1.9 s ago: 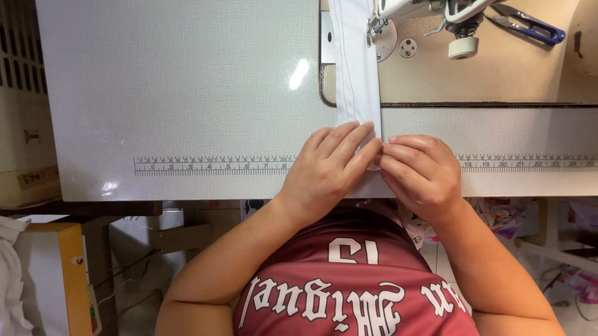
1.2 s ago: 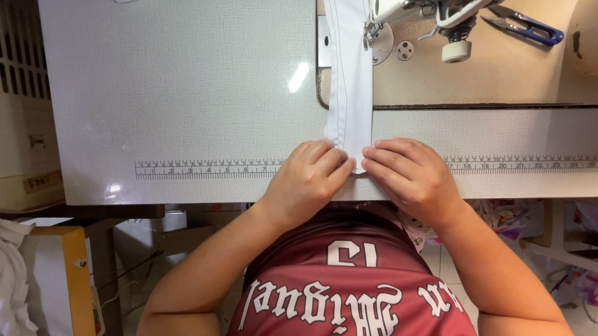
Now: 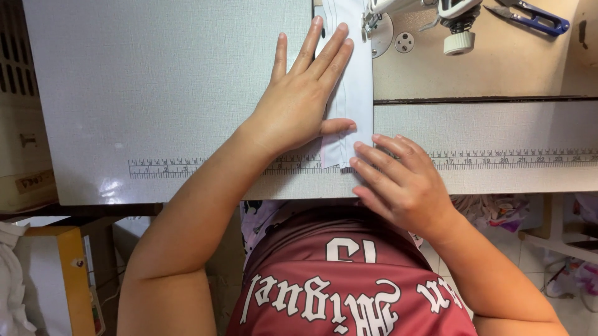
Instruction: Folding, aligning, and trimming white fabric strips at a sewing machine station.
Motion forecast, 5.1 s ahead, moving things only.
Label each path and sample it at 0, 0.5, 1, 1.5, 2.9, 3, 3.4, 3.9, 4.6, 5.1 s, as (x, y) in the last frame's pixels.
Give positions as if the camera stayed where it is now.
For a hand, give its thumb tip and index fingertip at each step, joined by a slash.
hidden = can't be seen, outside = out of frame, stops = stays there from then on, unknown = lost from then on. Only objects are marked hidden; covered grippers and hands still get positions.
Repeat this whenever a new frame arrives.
white fabric strip: (354, 73) (353, 70) (353, 71) (353, 69) (348, 44) (348, 43) (347, 34) (346, 26) (345, 15) (345, 9)
left hand: (354, 130)/(350, 41) (351, 135)/(343, 36) (352, 137)/(343, 35) (352, 136)/(343, 35) (348, 115)/(340, 4) (348, 111)/(340, 3) (347, 101)/outside (348, 90)/outside (346, 74)/outside (345, 64)/outside
right hand: (353, 188)/(354, 162) (350, 192)/(349, 168) (346, 203)/(346, 171) (347, 203)/(347, 171) (339, 188)/(343, 149) (339, 187)/(342, 146) (339, 178)/(342, 137) (336, 171)/(340, 129) (342, 175)/(345, 137) (347, 153)/(355, 107)

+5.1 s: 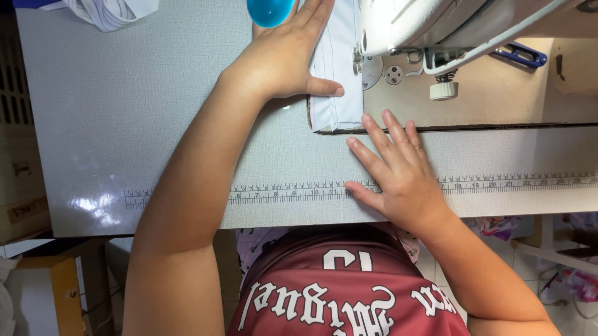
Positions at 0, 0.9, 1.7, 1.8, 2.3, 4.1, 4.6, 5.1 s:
white fabric strip: (338, 47) (336, 36) (336, 27) (336, 26) (335, 20) (325, 11) (338, 61) (332, 40)
left hand: (340, 98)/outside (338, 71)/outside unknown
right hand: (343, 183)/(350, 141) (338, 170)/(343, 119) (337, 159)/(344, 104) stops

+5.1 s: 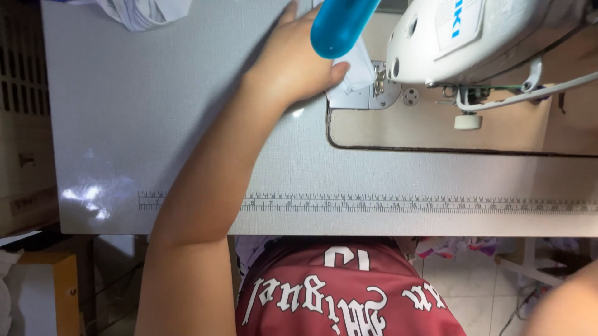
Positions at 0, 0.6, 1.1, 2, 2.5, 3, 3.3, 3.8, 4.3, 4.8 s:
white fabric strip: (356, 62) (328, 94) (323, 85) (334, 88) (330, 96) (273, 56) (268, 49) (263, 35) (258, 41) (257, 40)
blue thread snips: hidden (490, 107) (396, 141) (475, 137) (475, 137) (475, 137) (478, 137) (445, 153) (338, 146) (332, 130)
left hand: (348, 67)/(340, 38) (326, 93)/(316, 94) (323, 98)/(307, 111) (322, 96)/(316, 98) (317, 94)/(312, 101) (277, 99)/(276, 104) (272, 99)/(268, 108) (314, 106)/(309, 99) (310, 92)/(303, 101) (308, 89)/(303, 102)
right hand: (575, 169)/(557, 157) (494, 119)/(495, 95) (401, 141)/(391, 117) unknown

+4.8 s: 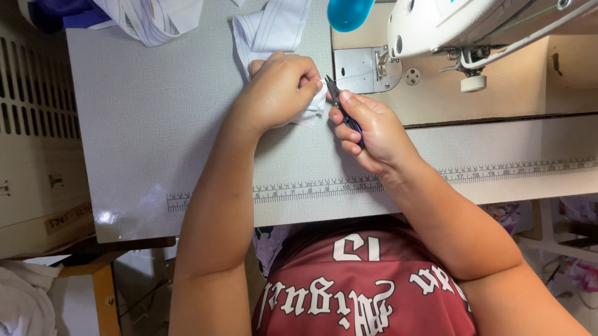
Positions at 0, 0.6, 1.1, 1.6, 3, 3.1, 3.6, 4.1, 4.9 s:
white fabric strip: (264, 39) (263, 40) (277, 57) (271, 104) (303, 158) (306, 159) (318, 127) (315, 130) (320, 135)
blue thread snips: (344, 112) (344, 113) (469, 100) (474, 109) stops
left hand: (316, 80)/(313, 93) (317, 83)/(312, 93) (332, 122)/(340, 116) (265, 110)/(246, 74) (200, 94)/(196, 95) (202, 93)/(198, 93) outside/(257, 0) (265, 14)/(264, 4) unknown
right hand: (344, 93)/(328, 99) (339, 100)/(325, 104) (456, 99)/(473, 76) (354, 184)/(352, 161) (405, 212)/(405, 196) (407, 212)/(407, 199) (402, 217)/(407, 214) (380, 233)/(382, 219) (377, 240)/(370, 222)

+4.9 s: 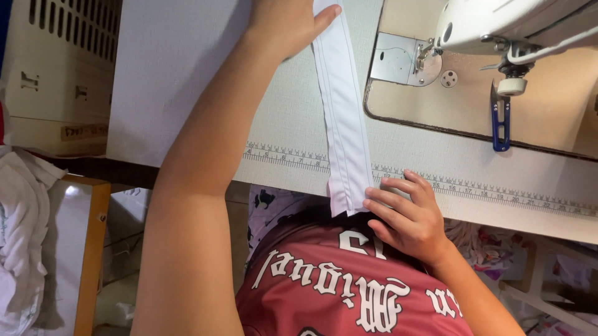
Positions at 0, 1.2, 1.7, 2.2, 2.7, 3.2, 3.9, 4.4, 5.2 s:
white fabric strip: (343, 103) (352, 171) (352, 171) (352, 171) (351, 96) (341, 94) stops
blue thread snips: (500, 118) (500, 118) (500, 118) (500, 118) (500, 118) (486, 131) hidden hidden hidden
right hand: (369, 221)/(367, 204) outside outside (375, 202)/(404, 173) (368, 227)/(367, 188) (471, 116)/(483, 92) (474, 72)/(485, 61) (473, 78)/(482, 76) (371, 218)/(347, 176)

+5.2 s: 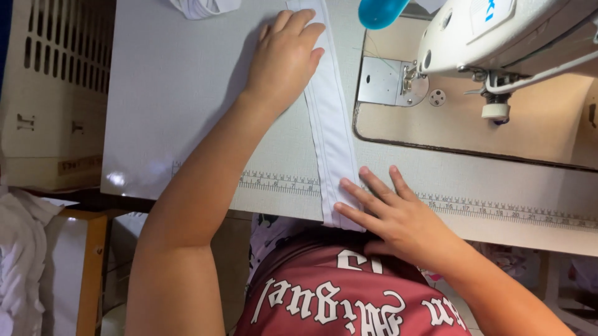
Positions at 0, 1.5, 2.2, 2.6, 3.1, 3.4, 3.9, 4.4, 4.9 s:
white fabric strip: (329, 117) (379, 176) (384, 163) (386, 161) (388, 161) (390, 165) (381, 163) (383, 185) (383, 187)
left hand: (316, 54)/(321, 29) (390, 125)/(392, 120) (395, 121)/(396, 106) (397, 112)/(397, 95) (397, 111)/(398, 93) (391, 138)/(393, 121) (353, 249)/(330, 218) (390, 283)/(391, 280) (376, 300)/(371, 291)
right hand: (367, 245)/(339, 205) (450, 274)/(411, 258) (447, 116)/(416, 96) (449, 111)/(416, 83) (454, 106)/(417, 78) (466, 153)/(440, 123) (364, 245)/(374, 231) (405, 283)/(399, 281) (387, 259)/(365, 242)

